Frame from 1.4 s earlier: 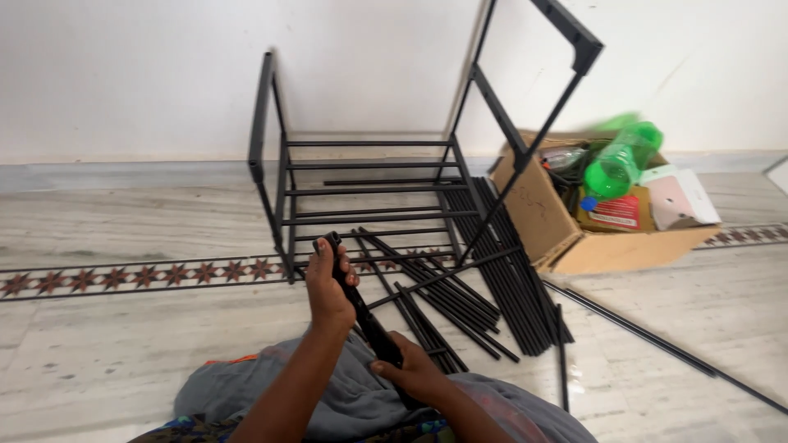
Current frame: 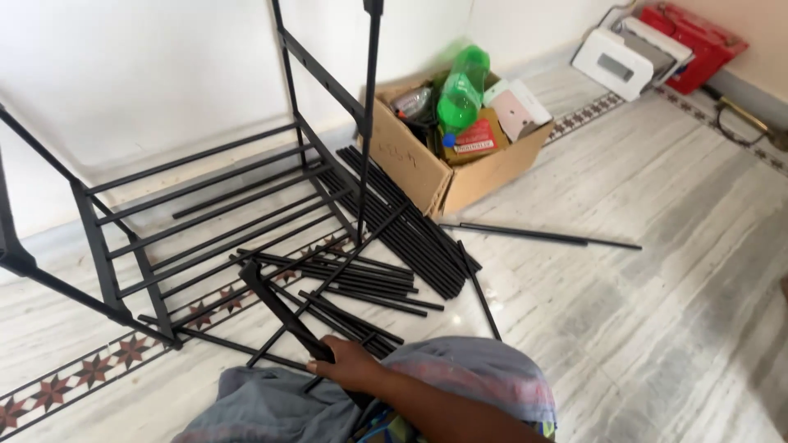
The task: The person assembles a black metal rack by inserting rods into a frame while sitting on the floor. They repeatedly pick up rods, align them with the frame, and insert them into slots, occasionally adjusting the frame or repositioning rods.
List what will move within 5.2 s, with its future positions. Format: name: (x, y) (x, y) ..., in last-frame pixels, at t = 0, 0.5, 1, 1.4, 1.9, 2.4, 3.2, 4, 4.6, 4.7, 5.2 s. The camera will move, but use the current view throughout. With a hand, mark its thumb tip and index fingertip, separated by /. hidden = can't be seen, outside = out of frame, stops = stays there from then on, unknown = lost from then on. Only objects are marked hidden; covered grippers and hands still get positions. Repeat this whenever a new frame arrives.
black plastic side bracket: (299, 330) (307, 310) (304, 318) (275, 343) (298, 350) (301, 349) (242, 337) (233, 332) (242, 337) (244, 337) (229, 368)
short black rod: hidden hidden hidden (329, 302) (289, 336) (311, 326) (329, 294) hidden hidden hidden hidden
left hand: (239, 237)/(219, 230) (237, 275)/(229, 263) (265, 317)/(294, 317) (258, 309)/(273, 319) (296, 316)/(303, 320) (301, 320)/(304, 321) (256, 314)/(260, 317) (265, 312)/(260, 298) (269, 311)/(263, 316) (270, 307)/(272, 312) (271, 299)/(270, 305)
right hand: (308, 361)/(319, 359) (313, 345)/(324, 334) (305, 351)/(311, 336) (322, 321)/(327, 306) (304, 348)/(304, 326) (305, 361)/(312, 340) (339, 300)/(338, 285) (337, 302)/(330, 296) (329, 309)/(326, 299) (323, 314)/(319, 310) (321, 312)/(317, 320)

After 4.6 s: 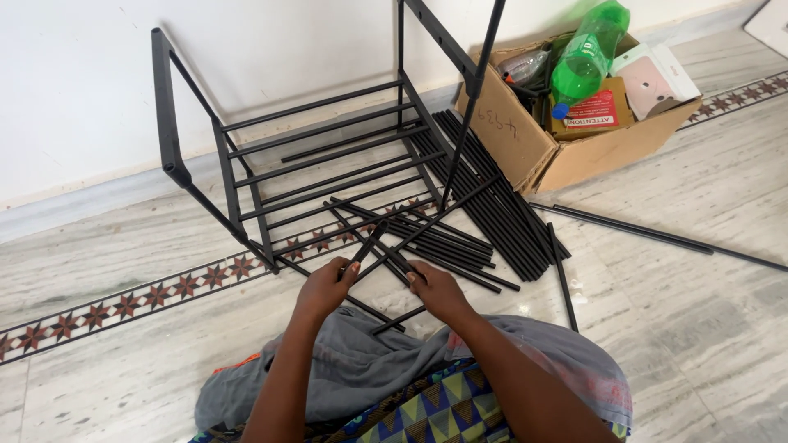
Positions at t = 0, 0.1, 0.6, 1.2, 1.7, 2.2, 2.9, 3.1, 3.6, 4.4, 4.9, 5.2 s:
black plastic side bracket: (330, 283) (333, 284) (319, 307) (323, 297) (313, 300) (299, 278) (304, 295) (305, 295) (310, 294) (292, 272) (297, 276) (293, 268)
short black rod: (409, 277) (404, 276) (406, 281) (411, 319) (414, 299) (429, 266) (421, 278) (422, 279) (432, 299) (419, 286) hidden hidden
left hand: (356, 265)/(349, 269) (358, 262)/(358, 267) (361, 254)/(359, 260) (368, 263)/(364, 280) (369, 258)/(360, 264) (357, 251)/(346, 237) (363, 260)/(352, 252) (365, 262)/(356, 250) (370, 265)/(362, 247) (317, 256)/(311, 261) (318, 256)/(314, 266) (314, 253)/(310, 260)
right hand: (408, 274)/(407, 265) (403, 279)/(399, 274) (402, 276)/(396, 282) (404, 278)/(382, 304) (396, 280)/(395, 293) (421, 261)/(419, 252) (413, 267)/(413, 260) (414, 268)/(414, 260) (417, 263)/(403, 270) (419, 269)/(419, 268) (378, 314)/(377, 291) (343, 326)/(337, 308)

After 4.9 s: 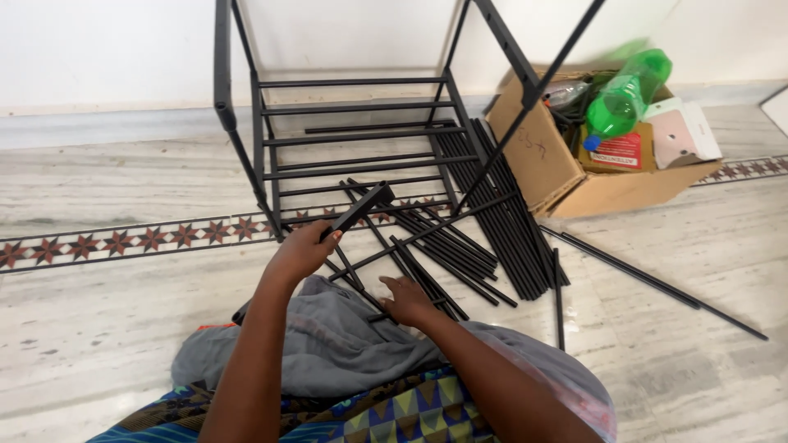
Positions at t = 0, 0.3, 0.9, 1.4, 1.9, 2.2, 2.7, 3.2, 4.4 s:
black plastic side bracket: (314, 246) (312, 237) (317, 233) (324, 239) (324, 228) (333, 215) (407, 242) (386, 233) (333, 234)
short black rod: hidden hidden hidden hidden (383, 251) (404, 218) (456, 246) (505, 226) (460, 240)
left hand: (340, 230)/(331, 240) (337, 226)/(330, 233) (338, 226)/(330, 237) (344, 232)/(336, 241) (339, 224)/(334, 231) (362, 225)/(350, 212) (435, 259)/(428, 249) (383, 208)/(389, 251) (373, 214)/(352, 233)
right hand: (379, 300)/(380, 277) (343, 305)/(339, 286) (359, 298)/(360, 275) (370, 279)/(367, 254) (385, 254)/(380, 253) (417, 221)/(417, 216) (484, 216)/(484, 204) (496, 223)/(496, 194) (449, 224)/(428, 213)

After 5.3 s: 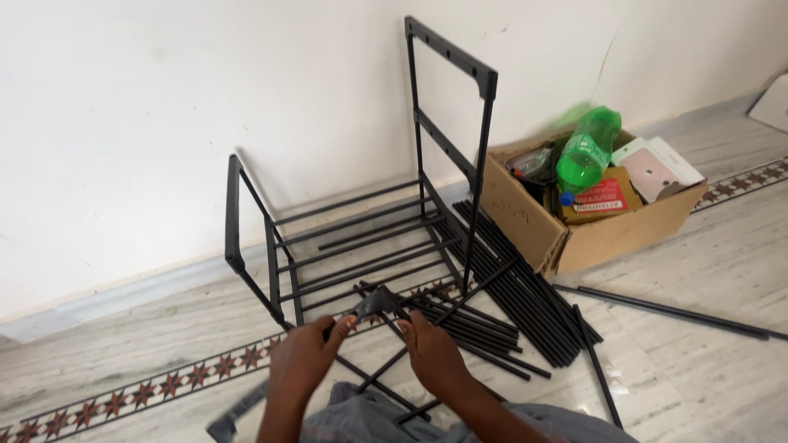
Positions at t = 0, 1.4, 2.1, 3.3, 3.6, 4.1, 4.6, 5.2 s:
black plastic side bracket: (302, 354) (352, 371) (351, 359) (356, 342) (345, 350) (325, 361) (318, 360) (313, 358)
short black rod: (425, 332) (449, 372) hidden hidden hidden hidden hidden hidden
short black rod: hidden hidden (426, 322) (436, 334) (435, 337) (421, 392) (424, 398) (410, 402)
left hand: (352, 318)/(333, 341) (358, 323)/(367, 321) (360, 318)/(373, 323) (373, 329)/(369, 326) (338, 314)/(340, 304) (302, 313)/(319, 305) (299, 310)/(315, 306) (294, 313)/(304, 311)
right hand: (399, 322)/(407, 338) (437, 372)/(439, 364) (416, 323)/(417, 318) (430, 311)/(415, 326) (417, 330)/(418, 321) (411, 408)/(400, 398) (392, 435)/(383, 419) (383, 431)/(375, 420)

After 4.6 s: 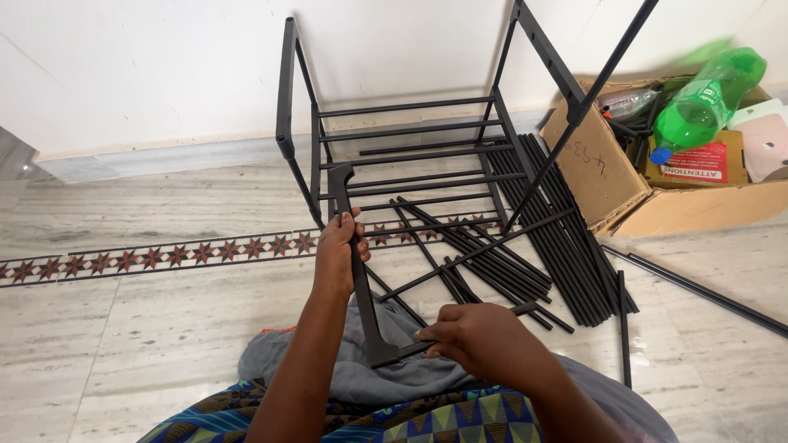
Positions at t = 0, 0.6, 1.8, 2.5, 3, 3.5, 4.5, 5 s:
black plastic side bracket: (355, 265) (348, 261) (401, 215) (412, 231) (413, 235) (414, 241) (415, 246) (402, 243)
short black rod: (465, 330) (445, 328) (403, 302) (380, 318) (382, 338) (379, 339) (369, 337) (361, 333)
short black rod: hidden hidden (464, 286) (529, 244) (517, 232) (515, 233) (516, 239) (500, 254)
left hand: (344, 211)/(359, 210) (337, 213)/(347, 213) (399, 227)/(404, 229) (400, 238)/(406, 247) (400, 233)/(408, 259) (406, 237)/(411, 266) (408, 243)/(403, 272) (403, 242)/(386, 260)
right hand: (427, 355)/(418, 338) (414, 348)/(407, 335) (450, 300)/(456, 293) (542, 226)/(534, 219) (538, 223)/(530, 218) (533, 224)/(537, 219) (530, 228)/(534, 223) (524, 232)/(501, 239)

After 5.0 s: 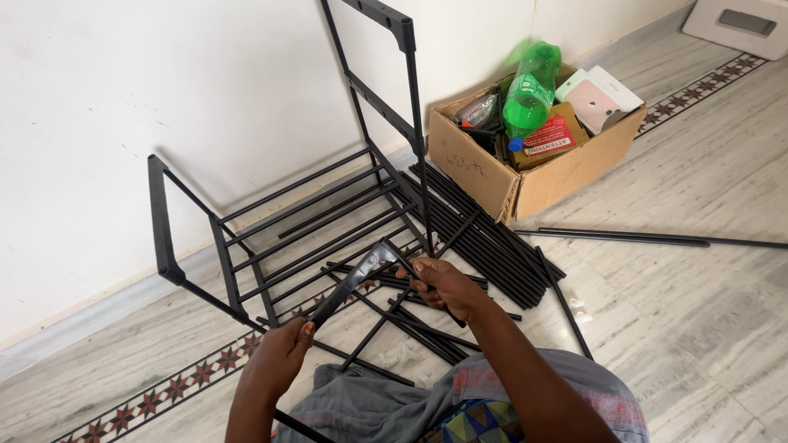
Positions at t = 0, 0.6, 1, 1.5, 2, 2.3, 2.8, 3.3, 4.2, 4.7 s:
black plastic side bracket: (314, 320) (301, 315) (292, 314) (278, 321) (251, 311) (253, 318) (257, 314) (266, 316) (330, 323) (327, 325)
short black rod: (303, 427) (295, 410) (289, 398) (283, 384) (280, 395) (281, 401) (285, 379) outside outside outside
short black rod: (425, 283) (363, 320) (363, 320) (363, 320) (363, 320) (361, 326) (378, 320) (400, 278) (410, 272) (409, 273)
left hand: (312, 320)/(306, 343) (313, 319)/(301, 329) (297, 319)/(288, 313) (279, 329)/(282, 332) (246, 320)/(264, 311) (248, 329)/(267, 322) (256, 320)/(270, 313) (258, 314)/(277, 339) (324, 313)/(335, 342) (324, 313)/(335, 343)
right hand: (416, 262)/(402, 275) (421, 265)/(424, 260) (400, 341)/(400, 322) (349, 341)/(353, 324) (368, 324)/(371, 320) (359, 343)/(356, 329) (365, 320)/(372, 322) (404, 296)/(405, 270) (422, 287)/(417, 263) (420, 287)/(417, 266)

